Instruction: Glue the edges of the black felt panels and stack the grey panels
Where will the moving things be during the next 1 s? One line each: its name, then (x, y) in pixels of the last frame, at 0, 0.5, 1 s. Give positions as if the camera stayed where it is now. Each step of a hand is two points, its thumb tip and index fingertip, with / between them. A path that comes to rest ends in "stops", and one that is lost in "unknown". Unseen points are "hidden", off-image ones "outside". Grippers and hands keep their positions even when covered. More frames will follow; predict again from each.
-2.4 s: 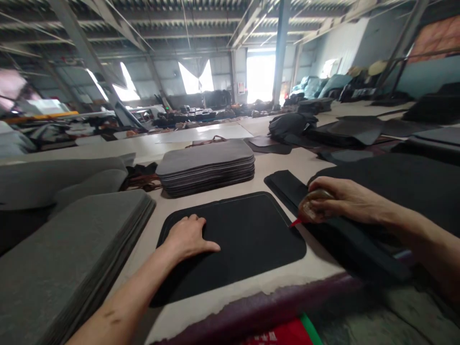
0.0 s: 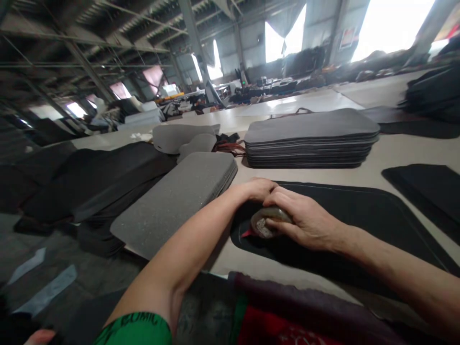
glue bottle with red nozzle: (268, 223) (342, 202) (441, 173)
left hand: (276, 203)/(279, 196) (272, 197)/(279, 192) (255, 197)/(268, 191)

